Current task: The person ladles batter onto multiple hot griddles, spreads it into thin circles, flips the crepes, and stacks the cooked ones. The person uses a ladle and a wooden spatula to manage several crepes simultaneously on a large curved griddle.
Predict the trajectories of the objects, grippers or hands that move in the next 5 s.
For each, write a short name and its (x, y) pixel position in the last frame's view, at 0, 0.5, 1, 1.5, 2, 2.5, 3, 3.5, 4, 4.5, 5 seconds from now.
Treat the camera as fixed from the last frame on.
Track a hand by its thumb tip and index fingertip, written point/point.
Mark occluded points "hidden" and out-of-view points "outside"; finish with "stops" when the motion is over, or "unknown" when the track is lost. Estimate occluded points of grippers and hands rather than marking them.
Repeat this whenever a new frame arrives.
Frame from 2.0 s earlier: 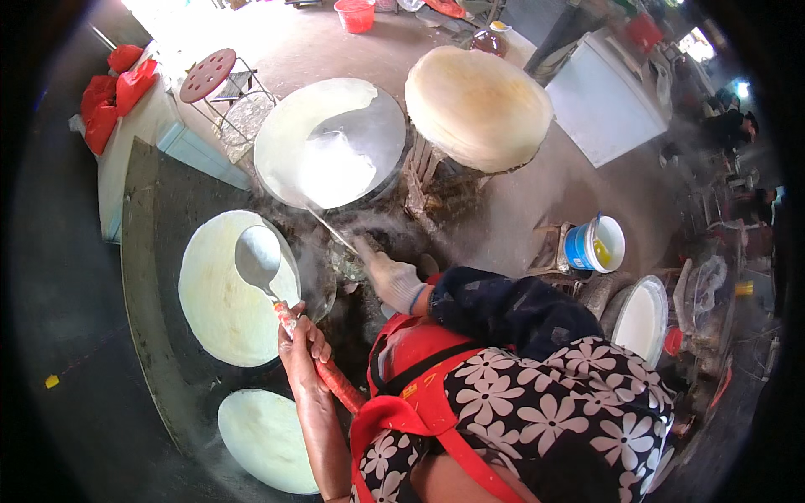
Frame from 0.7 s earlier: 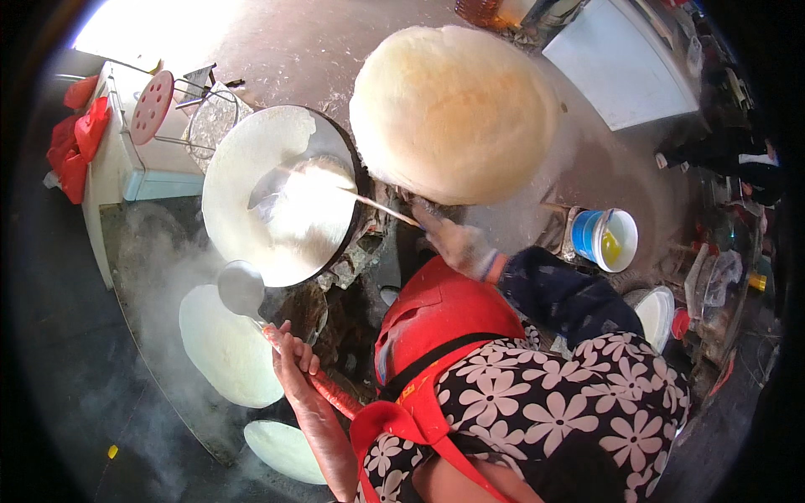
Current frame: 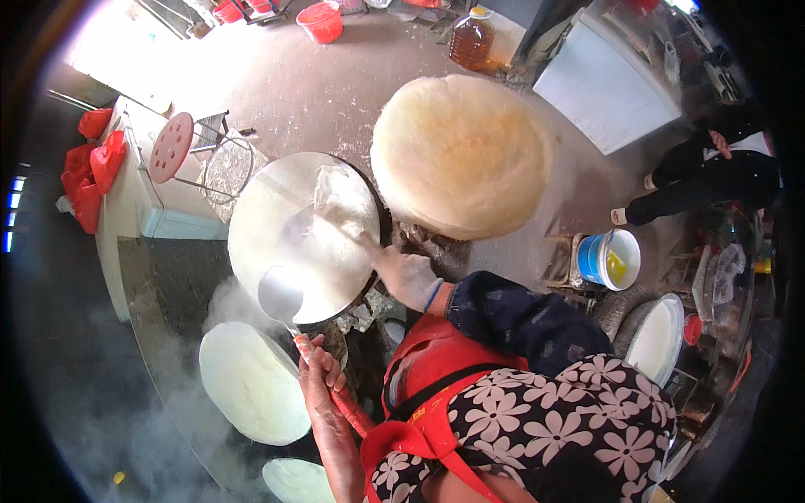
metal ladle with red handle: (306, 346) (314, 351) (318, 352) (287, 301) (313, 334) (296, 345) (320, 399) (324, 447) (334, 501) outside outside
long wooden spatula with blue grip: (330, 220) (349, 240) (348, 238) (347, 190) (341, 250) (301, 242) (320, 206) (359, 238) (226, 337) (173, 381) (219, 247)
large thin round crepe: (254, 384) (254, 384) (254, 384) (254, 384) (254, 384) (254, 384) (254, 384) (254, 384) (254, 384) (246, 388) (367, 212)
left hand: (315, 346)/(318, 336) (314, 353)/(328, 346) (322, 352)/(331, 342) (282, 282)/(287, 286) (310, 323)/(320, 319) (271, 332)/(291, 312) (305, 390)/(319, 370) (316, 447)/(322, 429) (330, 502)/(327, 489) outside outside/(324, 497)
right hand: (389, 268)/(374, 229) (384, 266)/(372, 231) (387, 280)/(374, 248) (382, 247)/(373, 223) (401, 295)/(385, 267) (364, 277)/(334, 251) (374, 240)/(359, 216) (413, 281)/(396, 251) (280, 358)/(270, 329) (238, 394)/(215, 379) (295, 260)/(238, 203)

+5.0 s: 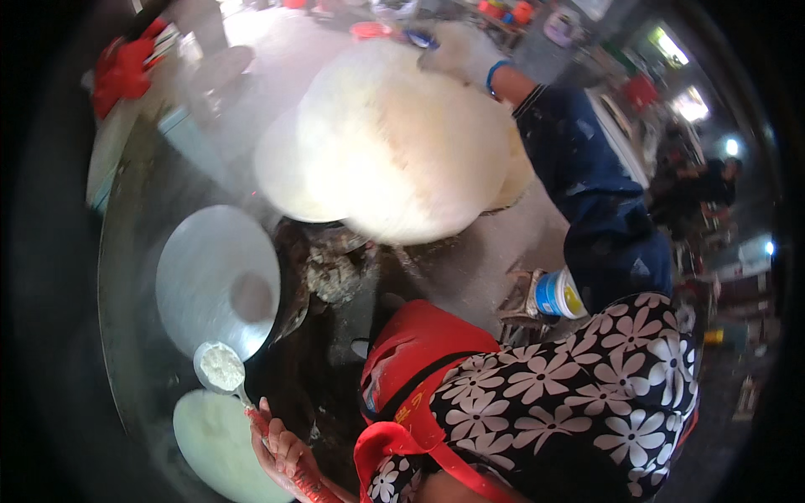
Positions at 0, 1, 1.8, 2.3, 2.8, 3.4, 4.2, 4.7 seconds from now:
metal ladle with red handle: (260, 425) (259, 402) (351, 502) outside outside (609, 440) (587, 372) (584, 388)
long wooden spatula with blue grip: (390, 30) (344, 139) (247, 166) (258, 455) outside (589, 493) (620, 419) (594, 411)
large thin round crepe: (402, 141) (456, 160) stops
left hand: (248, 429)/(260, 400) (248, 405)/(261, 374) outside/(336, 482) outside outside (612, 442)/(605, 452) (595, 378)/(585, 374) (589, 390)/(586, 394)
right hand: (425, 50)/(419, 19) (415, 191)/(409, 151) (270, 162)/(275, 149) (312, 420)/(280, 420) outside (553, 501)/outside (612, 435)/(606, 433) (585, 421)/(578, 418)

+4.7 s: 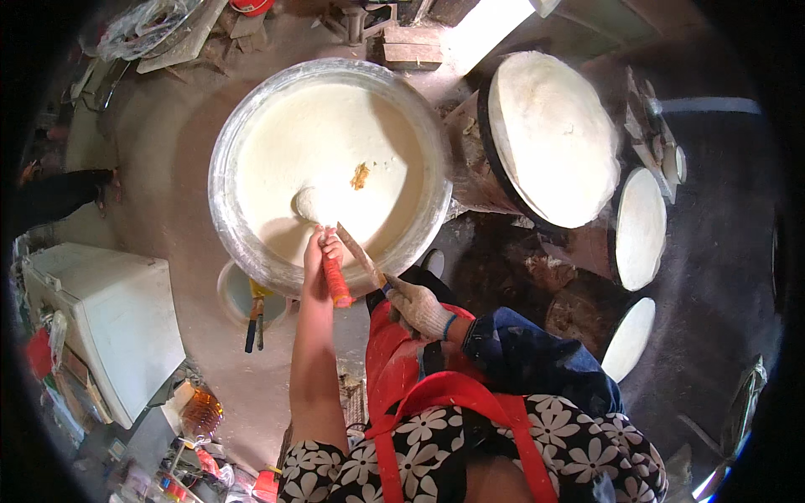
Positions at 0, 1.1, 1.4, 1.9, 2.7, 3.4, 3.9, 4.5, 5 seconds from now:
metal ladle with red handle: (326, 245) hidden (163, 268) (505, 271) (553, 241) (596, 291) (591, 316) (598, 302) (598, 294)
long wooden spatula with blue grip: (356, 250) hidden (303, 206) (588, 253) (555, 318) (541, 366) (568, 366) (576, 376) (583, 361)
right hand: (390, 293)/(385, 278) (202, 424)/(59, 172) (412, 286)/(394, 230) (566, 354)/(595, 327) (548, 387)/(559, 363) (501, 416)/(522, 409) (531, 364)/(539, 373) (540, 370)/(549, 382) (545, 356)/(552, 366)

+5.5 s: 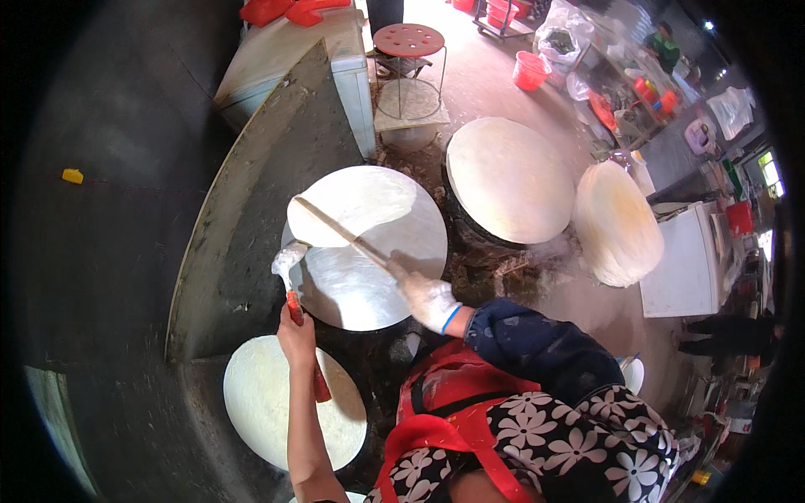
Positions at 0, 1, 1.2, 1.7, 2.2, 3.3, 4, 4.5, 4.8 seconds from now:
metal ladle with red handle: (297, 314) (318, 338) (330, 348) (376, 370) (408, 363) (367, 424) (382, 400) (391, 377) (390, 390)
long wooden spatula with blue grip: (348, 236) (350, 250) (327, 241) (339, 231) (386, 266) (387, 342) (455, 283) (418, 202) (363, 256)
left hand: (305, 314)/(288, 300) (329, 338)/(309, 327) (341, 349)/(322, 338) (390, 370)/(372, 361) (422, 365)/(409, 356) (369, 417)/(366, 398) (384, 392)/(381, 376) (395, 374)/(393, 360) (397, 384)/(395, 369)
right hand: (406, 287)/(397, 259) (419, 277)/(401, 255) (399, 258)/(376, 239) (403, 237)/(380, 227) (463, 251)/(437, 242) (437, 364)/(427, 339) (499, 310)/(491, 285) (452, 267)/(450, 240) (413, 304)/(404, 270)

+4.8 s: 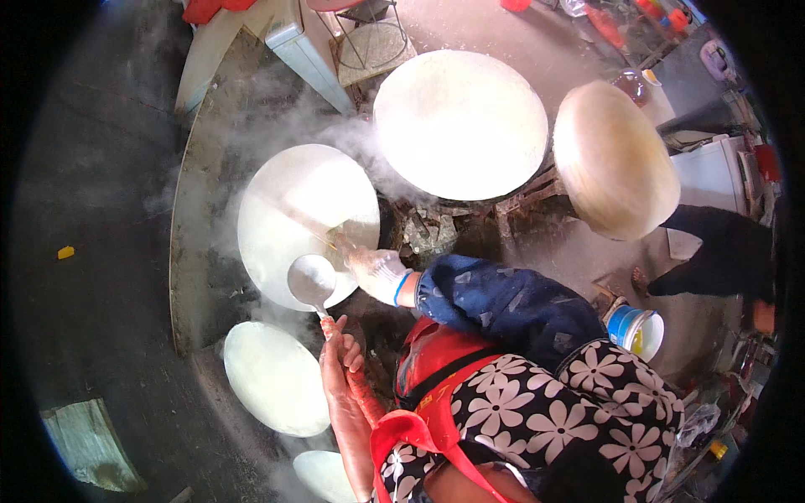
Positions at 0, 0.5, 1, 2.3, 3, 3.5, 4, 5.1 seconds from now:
metal ladle with red handle: (332, 333) (340, 334) (319, 317) (312, 339) (327, 457) outside outside (632, 442)
long wooden spatula with blue grip: (308, 221) (330, 218) (334, 243) (299, 270) (295, 242) (304, 319) outside outside
left hand: (332, 328)/(342, 315) (340, 332)/(351, 320) (317, 303)/(325, 299) (302, 332)/(315, 317) (320, 460)/(319, 435) outside outside (636, 444)/(622, 450)
right hand: (359, 257)/(348, 227) (383, 260)/(366, 230) (387, 287)/(379, 261) (379, 299)/(358, 276) (368, 218)/(341, 208) (366, 305)/(340, 298) (432, 472)/(416, 476) outside

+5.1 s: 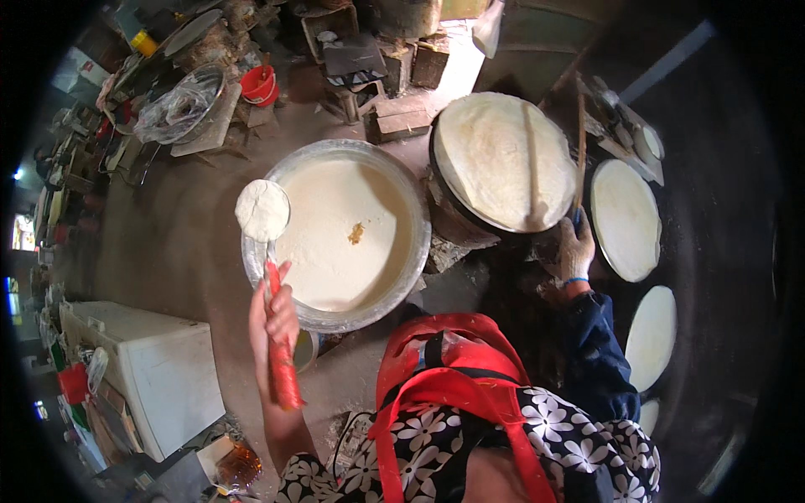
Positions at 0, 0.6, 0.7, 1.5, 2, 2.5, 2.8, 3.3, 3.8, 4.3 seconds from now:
metal ladle with red handle: (273, 287) (261, 268) (261, 260) (373, 154) (524, 147) (519, 162) (517, 147) (500, 120) (454, 121) (404, 138)
long wooden spatula with blue grip: (581, 151) (597, 145) (606, 151) (687, 163) (684, 251) (586, 182) (565, 182) (554, 164) (514, 143) (510, 143)
large thin round crepe: (504, 161) (504, 161) (505, 160) (604, 164) (638, 221) stops
left hand: (262, 278)/(289, 262) (250, 259)/(278, 248) (251, 252)/(281, 242) (390, 147)/(416, 159) (531, 127)/(535, 141) (531, 162)/(524, 151) (520, 149)/(524, 126) (496, 129)/(502, 111) (453, 131)/(457, 110) (405, 150)/(407, 128)
right hand: (567, 219)/(579, 206) (573, 196)/(590, 189) (576, 194)/(594, 191) (658, 193)/(662, 192) (657, 271)/(668, 278) (581, 247)/(591, 229) (555, 247)/(570, 227) (545, 227)/(558, 209) (509, 212)/(521, 188) (521, 194)/(525, 171)

